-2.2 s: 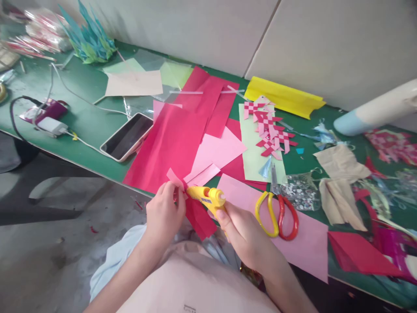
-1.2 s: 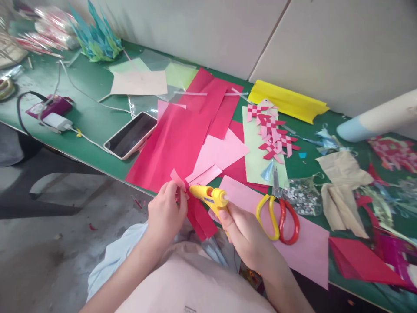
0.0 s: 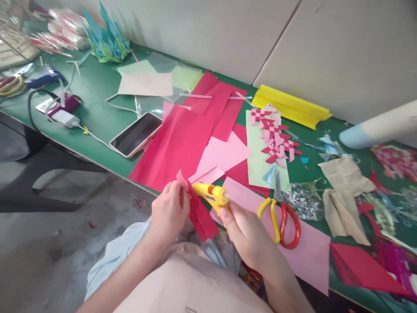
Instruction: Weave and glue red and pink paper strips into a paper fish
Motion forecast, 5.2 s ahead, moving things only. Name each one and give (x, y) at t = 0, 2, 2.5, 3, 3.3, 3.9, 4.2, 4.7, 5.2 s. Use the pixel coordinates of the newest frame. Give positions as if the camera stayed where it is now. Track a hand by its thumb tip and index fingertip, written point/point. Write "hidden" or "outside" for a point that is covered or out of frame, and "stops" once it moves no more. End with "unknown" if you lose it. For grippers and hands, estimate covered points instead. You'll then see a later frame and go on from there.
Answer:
yellow glue gun: (214, 197) (267, 187) (249, 187) (245, 170) stops
left hand: (183, 190)/(183, 193) (192, 196)/(191, 191) (189, 197)/(190, 190) (187, 197)/(191, 191) (187, 197)/(190, 190) (186, 198)/(190, 189) (186, 198)/(190, 192) (190, 199)/(193, 189) (190, 199)/(190, 190)
right hand: (222, 206)/(217, 219) (267, 199)/(255, 199) (247, 198)/(259, 193) (207, 174)/(207, 180) (202, 179)/(206, 184) (201, 181)/(205, 185) stops

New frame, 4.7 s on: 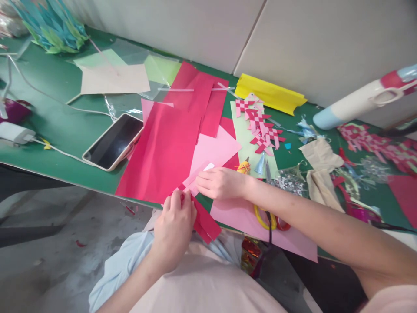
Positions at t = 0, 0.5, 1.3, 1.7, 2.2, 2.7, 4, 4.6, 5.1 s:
red and pink woven paper strips: (184, 190) (185, 191) (185, 192) (179, 197) (179, 198) (181, 195) (181, 197) (183, 196) (186, 196)
left hand: (188, 204)/(189, 193) (188, 205)/(187, 195) (184, 205)/(187, 204) (157, 210)/(163, 206) (156, 213)/(162, 207) (165, 200)/(171, 190) (164, 211)/(175, 195) (172, 217)/(182, 200) (176, 213)/(185, 197)
right hand: (199, 184)/(204, 187) (201, 185)/(204, 188) (198, 191)/(191, 189) (196, 198)/(190, 192) (200, 197)/(188, 191) (201, 198)/(187, 191) (203, 203)/(189, 197) (198, 212)/(188, 201) (203, 214)/(189, 205)

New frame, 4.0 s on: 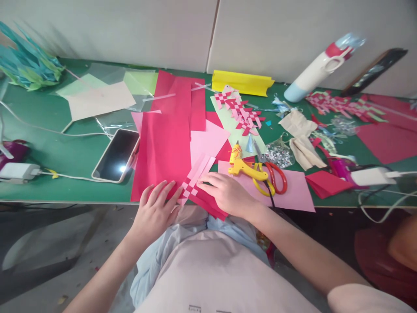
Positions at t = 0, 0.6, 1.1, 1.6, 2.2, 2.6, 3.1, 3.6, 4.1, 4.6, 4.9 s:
red and pink woven paper strips: (189, 189) (191, 188) (193, 186) (191, 191) (193, 192) (208, 169) (201, 160) (189, 172) stops
left hand: (177, 205)/(183, 189) (186, 208)/(191, 191) (189, 203)/(193, 188) (182, 198)/(184, 184) (180, 192)/(187, 185) (191, 168)/(195, 166) (200, 157)/(192, 156) (190, 170)/(182, 169) (184, 169)/(179, 164) (171, 174)/(170, 168) (188, 186)/(189, 175)
right hand: (210, 189)/(196, 187) (207, 197)/(196, 192) (212, 198)/(198, 193) (208, 222)/(204, 198) (214, 210)/(204, 199) (239, 172)/(230, 173) (228, 144)/(219, 142) (209, 157)/(202, 158) (209, 159)/(203, 158) (207, 156)/(200, 158) (205, 156)/(200, 158)

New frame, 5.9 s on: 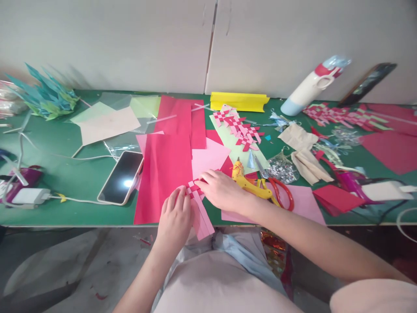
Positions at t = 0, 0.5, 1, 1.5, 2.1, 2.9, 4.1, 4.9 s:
yellow glue gun: (242, 180) (242, 180) (242, 180) (242, 180) (242, 180) (242, 180) (247, 183) (223, 220)
red and pink woven paper strips: (194, 190) (194, 189) (188, 191) (188, 191) (186, 196) (189, 195) (189, 196) (188, 199)
left hand: (190, 207)/(190, 194) (191, 206)/(193, 195) (167, 203)/(182, 191) (172, 204)/(182, 190) (172, 211)/(181, 200) (177, 207)/(187, 199) (187, 207)/(187, 198) (182, 204)/(182, 200)
right hand: (205, 188)/(198, 187) (201, 190)/(192, 184) (198, 194)/(192, 186) (202, 195)/(192, 186) (198, 195)/(187, 187) (209, 181)/(198, 177) (255, 199)/(253, 188) (236, 234)/(227, 238)

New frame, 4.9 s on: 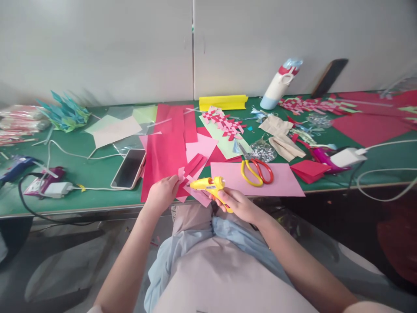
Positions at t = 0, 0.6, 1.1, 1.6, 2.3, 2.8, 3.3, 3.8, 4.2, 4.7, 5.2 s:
yellow glue gun: (210, 187) (202, 183) (201, 182) (199, 181) (197, 181) (197, 179) (196, 178) (193, 179) (197, 179) stops
right hand: (217, 191)/(214, 201) (205, 187)/(210, 199) (204, 186)/(212, 199) (202, 186)/(208, 197) (200, 185)/(208, 198) (199, 184)/(206, 195) (198, 184)/(202, 194) (197, 184)/(200, 193) (197, 184)/(199, 192) (197, 184)/(199, 192) (202, 182)/(207, 194)

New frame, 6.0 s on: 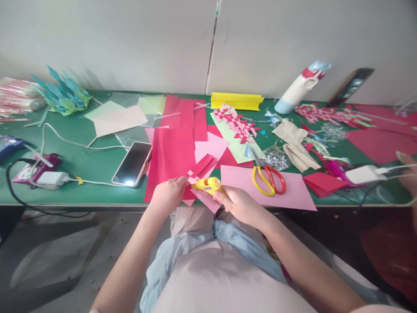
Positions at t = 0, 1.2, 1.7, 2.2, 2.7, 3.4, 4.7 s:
yellow glue gun: (209, 185) (228, 184) (233, 187) (219, 190) (208, 187) stops
left hand: (185, 183)/(185, 185) (186, 183)/(184, 180) (187, 184)/(185, 181) (195, 187)/(192, 183) (199, 192)/(193, 183) stops
right hand: (213, 190)/(214, 201) (238, 194)/(225, 185) (254, 200)/(228, 187) (222, 208)/(218, 188) (208, 210)/(211, 184) stops

